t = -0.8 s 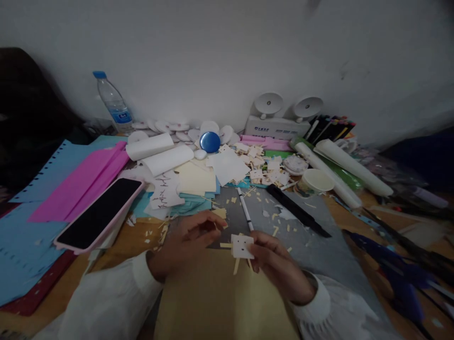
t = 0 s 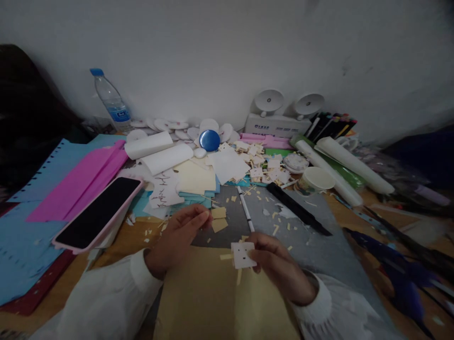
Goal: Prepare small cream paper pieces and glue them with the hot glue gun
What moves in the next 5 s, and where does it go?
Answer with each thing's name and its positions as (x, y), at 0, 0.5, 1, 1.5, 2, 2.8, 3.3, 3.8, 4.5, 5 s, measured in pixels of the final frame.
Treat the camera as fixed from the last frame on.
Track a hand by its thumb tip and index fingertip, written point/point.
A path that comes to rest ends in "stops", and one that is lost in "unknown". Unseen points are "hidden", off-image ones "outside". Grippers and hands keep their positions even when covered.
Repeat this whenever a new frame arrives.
small paper figure with face and cream limbs: (243, 255) (238, 258) (242, 248) (242, 254) (238, 249) (211, 157) hidden hidden hidden hidden
small cream paper square: (219, 213) (219, 213) (219, 213) (219, 213) (219, 213) (219, 213) (219, 213) (219, 213) (201, 200) (200, 199)
thin white paper sheet: (228, 166) (228, 166) (228, 166) (228, 166) (228, 166) (228, 166) (228, 166) (228, 166) (228, 166) (243, 231)
left hand: (210, 214)/(208, 223) (213, 217)/(211, 226) (209, 208)/(199, 214) (229, 244)/(235, 234) (227, 252)/(224, 246) (211, 157)/(204, 167) (204, 165)/(196, 176) (222, 217)/(224, 212) (199, 199)/(202, 200) (198, 196)/(200, 198)
right hand: (249, 251)/(252, 260) (244, 255)/(252, 263) (250, 248)/(256, 257) (251, 257)/(250, 258) (249, 260)/(249, 262) (255, 250)/(263, 300) (251, 242)/(256, 288) (248, 235)/(244, 243) (235, 171)/(231, 174) (256, 207)/(253, 208)

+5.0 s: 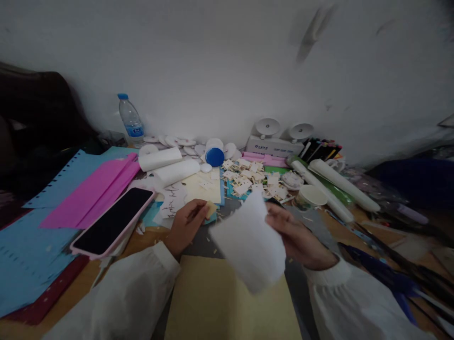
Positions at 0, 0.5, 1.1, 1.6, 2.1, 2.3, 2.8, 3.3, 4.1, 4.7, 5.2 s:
small cream paper square: (210, 210) (234, 249) (239, 252) (241, 250) (258, 243) (249, 246) (245, 251) (243, 252) (245, 250) (245, 264) (241, 266)
thin white paper sheet: (250, 241) (235, 295) (237, 293) (239, 292) (232, 271) (231, 274) (227, 281) (236, 294) (233, 272) (228, 294) (230, 289)
left hand: (209, 207)/(210, 209) (230, 247)/(241, 244) (238, 255)/(224, 261) (242, 259)/(227, 265) (238, 243)/(228, 246) (238, 248)/(221, 246) (241, 248)/(222, 242) (242, 253)/(227, 239) (242, 260)/(238, 251) (241, 262)/(235, 267) (241, 257)/(233, 263)
right hand: (263, 217)/(259, 219) (246, 246)/(239, 249) (251, 244)/(247, 245) (248, 249)/(250, 250) (265, 240)/(267, 247) (253, 245)/(257, 250) (247, 251)/(249, 246) (243, 252)/(247, 264) (249, 244)/(253, 252) (249, 267)/(245, 275) (243, 259)/(251, 264)

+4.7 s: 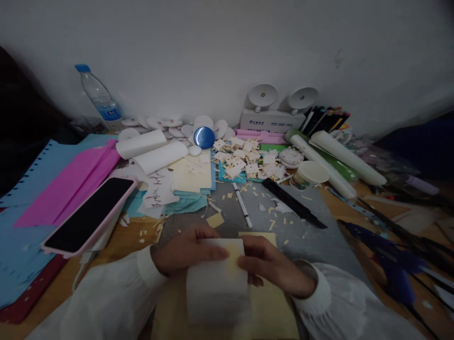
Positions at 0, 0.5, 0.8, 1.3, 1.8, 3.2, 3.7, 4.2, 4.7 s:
thin white paper sheet: (217, 280) (220, 275) (222, 281) (224, 287) (223, 286) (222, 284) (222, 286) stops
left hand: (228, 252)/(223, 256) (229, 246)/(222, 251) (227, 243)/(221, 250) (226, 241)/(226, 245) stops
right hand: (235, 258)/(234, 263) (230, 248)/(241, 251) (235, 247)/(249, 256) (233, 244)/(231, 245) (232, 243)/(231, 246) (236, 254)/(228, 237) (233, 253)/(228, 241) (235, 248)/(233, 247) (233, 244)/(232, 245)

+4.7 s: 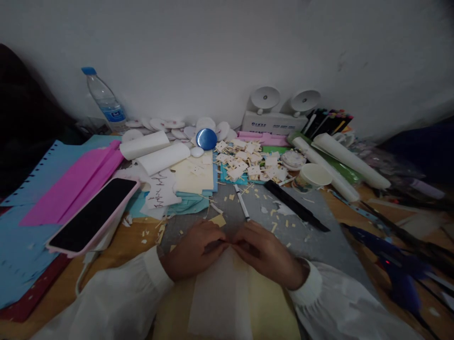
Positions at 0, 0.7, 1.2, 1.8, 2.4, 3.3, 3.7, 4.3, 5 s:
thin white paper sheet: (221, 291) (222, 291) (220, 283) (222, 280) (221, 282) (217, 287) (220, 281) (222, 292) (224, 298)
left hand: (225, 242)/(226, 246) (223, 243)/(226, 247) (223, 236)/(229, 232) (228, 251)/(228, 240) (232, 279)/(230, 239) (232, 286)/(230, 238) (234, 288)/(228, 241) (233, 273)/(228, 251) (231, 276)/(229, 252)
right hand: (235, 246)/(234, 247) (232, 246)/(233, 253) (234, 242)/(233, 245) (232, 243)/(232, 246) (232, 258)/(234, 263) (241, 293)/(241, 300) (254, 231)/(252, 230) (242, 283)/(242, 277) (242, 286)/(243, 278)

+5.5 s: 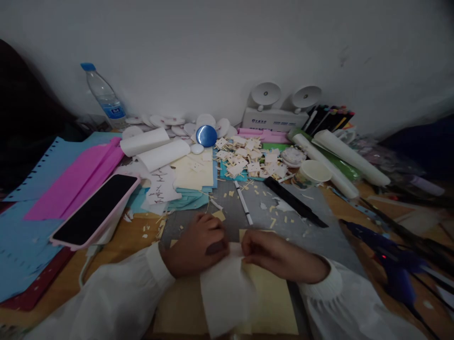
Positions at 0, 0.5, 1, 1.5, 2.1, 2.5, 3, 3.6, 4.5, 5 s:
small cream paper square: hidden hidden hidden hidden hidden (232, 243) (234, 252) (237, 245) (247, 222) (253, 236)
thin white paper sheet: (228, 287) (236, 290) (235, 288) (231, 283) (230, 284) (235, 275) (240, 283) (242, 282) (230, 243) (230, 251)
left hand: (229, 249)/(226, 247) (235, 263)/(230, 248) (234, 257)/(230, 239) (228, 241)/(227, 242) (233, 248)/(230, 244) (227, 238)/(224, 227) (229, 253)/(232, 231) (232, 274)/(237, 250) (229, 242)/(228, 217) (229, 239)/(227, 214)
right hand: (243, 258)/(248, 258) (251, 268)/(251, 268) (243, 250)/(243, 250) (237, 243)/(233, 232) (230, 253)/(228, 231) (235, 252)/(233, 233) (239, 253)/(234, 236) (242, 249)/(244, 250) (245, 229)/(244, 225) (239, 240)/(238, 237)

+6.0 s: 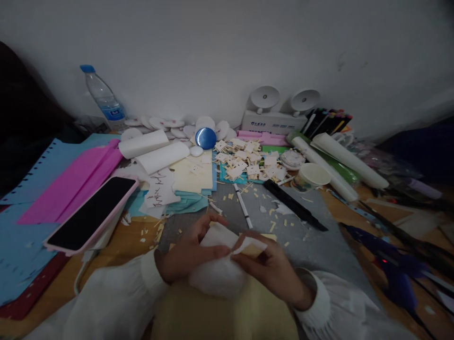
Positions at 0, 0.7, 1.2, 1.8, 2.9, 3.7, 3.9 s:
small cream paper square: (251, 250) (256, 242) (253, 245) (262, 232) hidden (255, 234) (240, 249)
thin white paper sheet: (221, 261) (228, 261) (216, 266) (226, 253) (188, 173) stops
narrow white paper strip: hidden hidden hidden hidden (231, 327) (235, 275) (235, 265)
left hand: (231, 249)/(224, 225) (228, 249)/(226, 222) (224, 239)/(224, 225) (223, 236)/(225, 234) (184, 166)/(184, 155) unknown
right hand: (232, 254)/(236, 255) (241, 245)/(238, 241) (238, 249)/(243, 259) (244, 231)/(250, 235) (231, 322)/(233, 305) (244, 239)/(247, 243) (234, 257)/(247, 263)

